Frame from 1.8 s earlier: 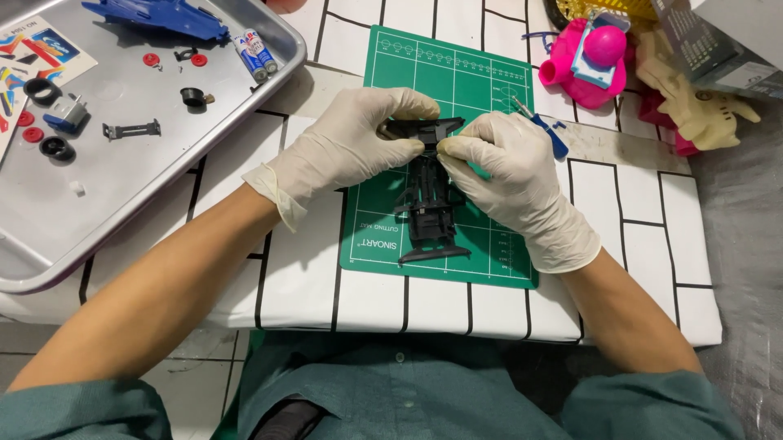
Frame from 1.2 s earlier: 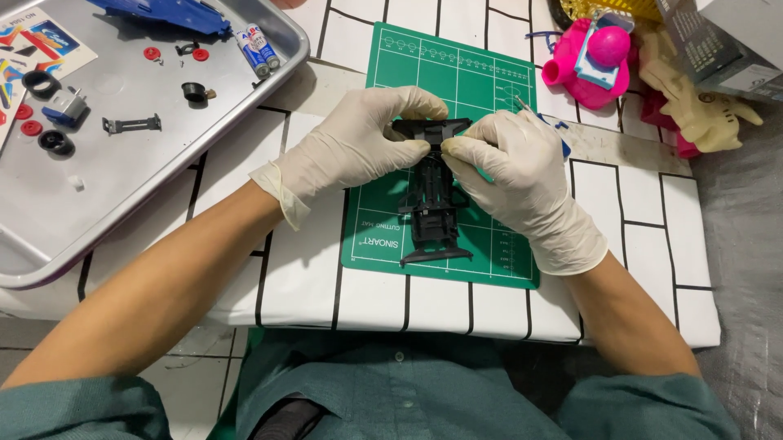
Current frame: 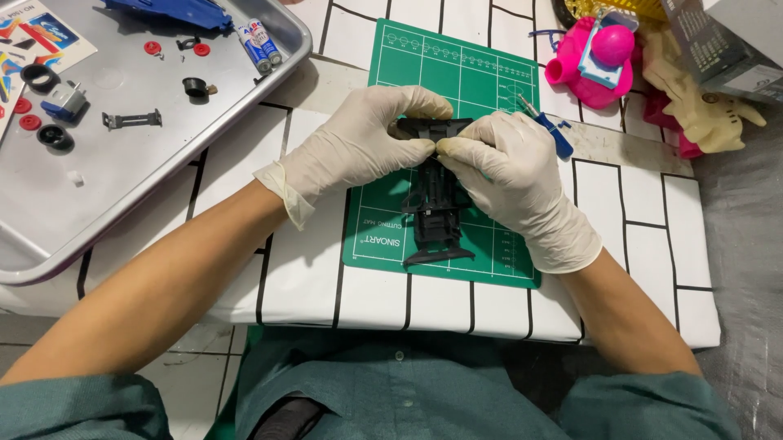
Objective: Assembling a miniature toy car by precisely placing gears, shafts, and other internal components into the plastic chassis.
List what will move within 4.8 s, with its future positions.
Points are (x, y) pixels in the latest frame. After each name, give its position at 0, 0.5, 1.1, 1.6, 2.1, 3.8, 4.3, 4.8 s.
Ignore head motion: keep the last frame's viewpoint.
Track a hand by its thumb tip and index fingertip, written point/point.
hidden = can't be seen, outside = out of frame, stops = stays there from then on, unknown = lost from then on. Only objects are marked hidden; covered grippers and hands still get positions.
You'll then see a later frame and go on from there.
colorful striped sticker sheet: (10, 81) (10, 81) (10, 81) (10, 81) (10, 81) (10, 81) outside outside
left hand: (429, 144)/(453, 111) (425, 141)/(444, 109) (421, 144)/(438, 120) (419, 146)/(435, 122) (418, 146)/(437, 121) outside (2, 126)/outside outside
right hand: (443, 143)/(447, 147) (442, 148)/(446, 143) (440, 150)/(437, 148) (439, 154)/(435, 150) (439, 157)/(434, 151) (487, 123)/(480, 117) stops

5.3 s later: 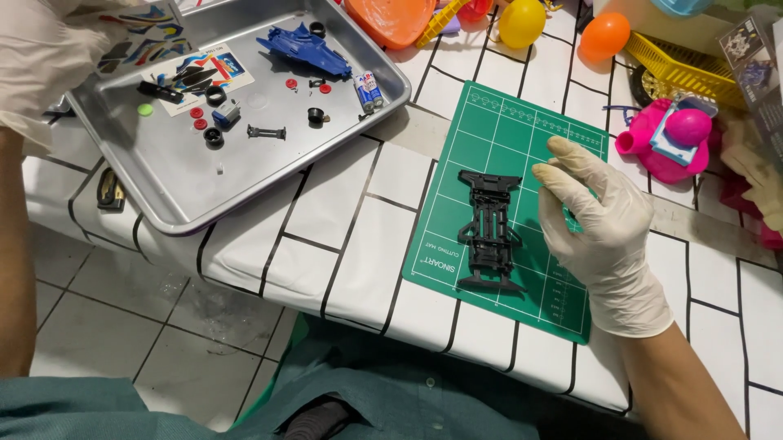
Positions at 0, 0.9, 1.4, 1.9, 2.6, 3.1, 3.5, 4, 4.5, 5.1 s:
colorful striped sticker sheet: (132, 37) (191, 76) stops
small black cover plate: (159, 92) (168, 88) (331, 80) (535, 160) (531, 167) (527, 160) (539, 156) (537, 157) (542, 160) (564, 162)
left hand: (118, 26)/(113, 16) (160, 78)/(171, 76) (341, 71)/(348, 68) (553, 148)/(547, 156) (533, 159)/(531, 151) (533, 154)/(527, 141) (547, 160)/(541, 140) (540, 160)/(547, 123) (536, 165)/(539, 135) (538, 171)/(543, 136)
right hand: (547, 173)/(541, 165) (553, 173)/(546, 167) (556, 177)/(551, 167) (560, 181)/(586, 160) (532, 183)/(549, 163) (534, 188)/(544, 159) (532, 181)/(545, 150) (539, 178)/(552, 148) (557, 171)/(565, 148) (546, 171)/(562, 150)

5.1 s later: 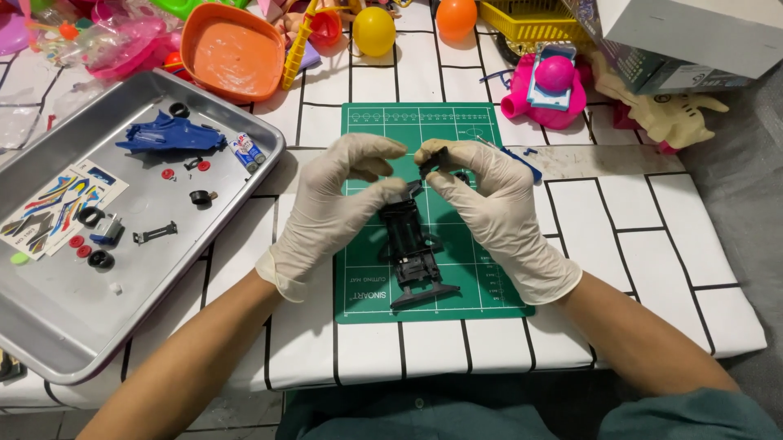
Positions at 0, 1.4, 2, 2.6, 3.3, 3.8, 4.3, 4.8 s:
small black cover plate: (433, 161) (398, 201) stops
left hand: (410, 180)/(399, 148) (378, 217)/(392, 201) (375, 218)/(390, 202) (372, 213)/(389, 200) (375, 214)/(391, 200) (377, 211)/(391, 200) (385, 214)/(398, 200) (384, 212)/(397, 198)
right hand: (419, 177)/(423, 154) (411, 204)/(404, 201) (411, 205)/(406, 204) (411, 206)/(407, 206) (410, 205)/(406, 209) (412, 205)/(404, 210) (411, 202)/(404, 204) (410, 202)/(404, 203)

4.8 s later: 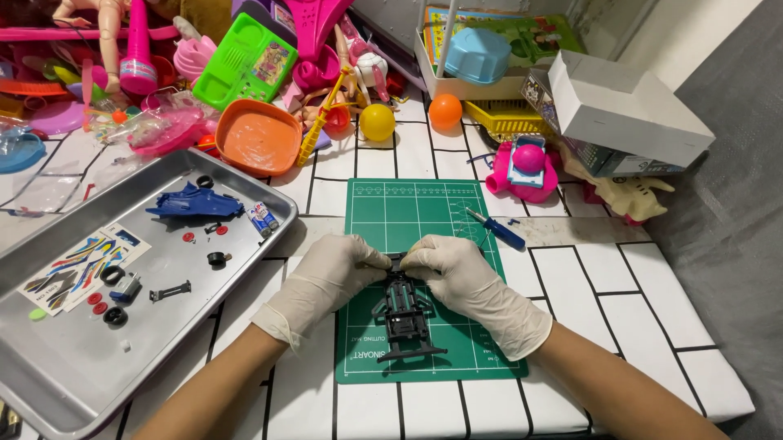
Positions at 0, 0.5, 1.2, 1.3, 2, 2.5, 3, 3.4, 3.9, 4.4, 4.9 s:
colorful striped sticker sheet: (72, 271) (72, 271) (72, 271) (72, 271) (72, 271) (72, 271) (72, 271) (72, 271) (72, 271) (72, 271) (69, 287)
left hand: (381, 275)/(393, 263) (381, 276)/(392, 262) (380, 279)/(394, 264) (382, 279)/(391, 266) (380, 274)/(392, 261) (382, 277)/(391, 263) (380, 274)/(390, 262) (379, 267)/(388, 258) (325, 243)/(320, 246) (122, 299)/(120, 278) (88, 311)/(85, 262)
right hand: (405, 267)/(400, 267) (405, 265)/(398, 267) (405, 267)/(400, 268) (407, 271)/(400, 268) (408, 269)/(402, 271) (412, 266)/(405, 268) (411, 265)/(405, 269) (412, 262)/(405, 264) (419, 255)/(411, 248) stops

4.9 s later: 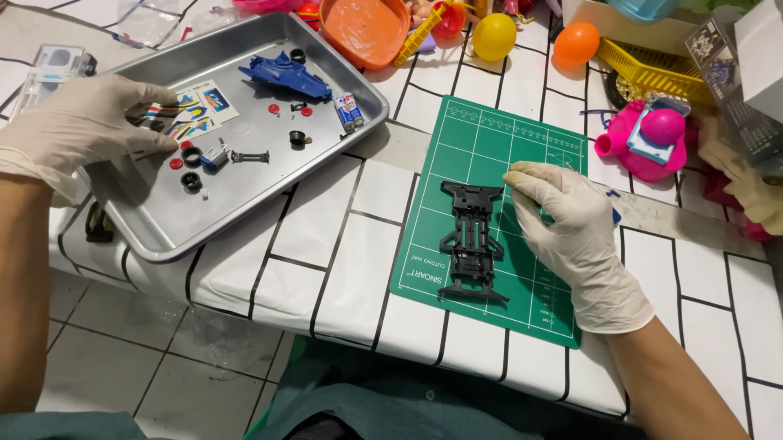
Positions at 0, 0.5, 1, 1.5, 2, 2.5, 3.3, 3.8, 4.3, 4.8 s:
colorful striped sticker sheet: (159, 117) (167, 115) (175, 113) stops
blue car body shell: (286, 77) (285, 77) (253, 43) (258, 76) stops
black wheel with tire: (297, 138) (297, 138) (297, 138) (295, 137) (243, 167) stops
black rubber tire ring: (192, 155) (192, 155) (192, 155) (192, 155) (192, 155) (179, 159) (275, 172) stops
small metal contact piece: hidden hidden hidden hidden hidden hidden hidden (415, 164) (469, 203) (470, 211)
left hand: (172, 147)/(174, 99) (252, 100)/(269, 50) (222, 27)/(221, 35) (295, 159)/(315, 138) (196, 133)/(210, 95) (191, 150)/(191, 146) (243, 58)/(229, 63) (428, 153)/(428, 158) (479, 202)/(483, 202) (485, 211)/(488, 211)
right hand: (512, 188)/(507, 177) (510, 189)/(504, 177) (510, 190)/(504, 179) (505, 192)/(498, 180) (504, 193)/(496, 182) (501, 193)/(494, 182) (503, 191)/(495, 181) (502, 193)/(499, 189) (492, 200)/(492, 202) (499, 197)/(494, 202)

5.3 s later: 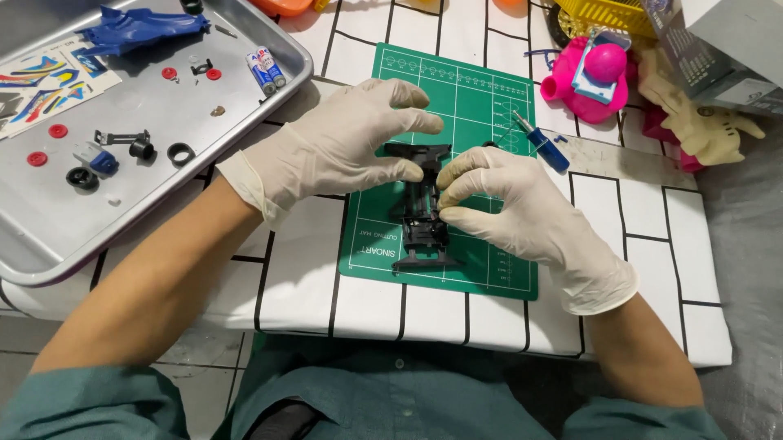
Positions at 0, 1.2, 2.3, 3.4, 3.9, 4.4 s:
small metal contact piece: (438, 210) (422, 220) (428, 226) (419, 228) stops
left hand: (416, 180)/(440, 124) (412, 215)/(438, 145) (420, 230)/(439, 147) (413, 235)/(438, 154) stops
right hand: (440, 217)/(441, 209) (433, 218)/(437, 219) (438, 218)/(432, 212) (436, 239)/(424, 241) (435, 243)/(421, 240) (439, 234)/(427, 235)

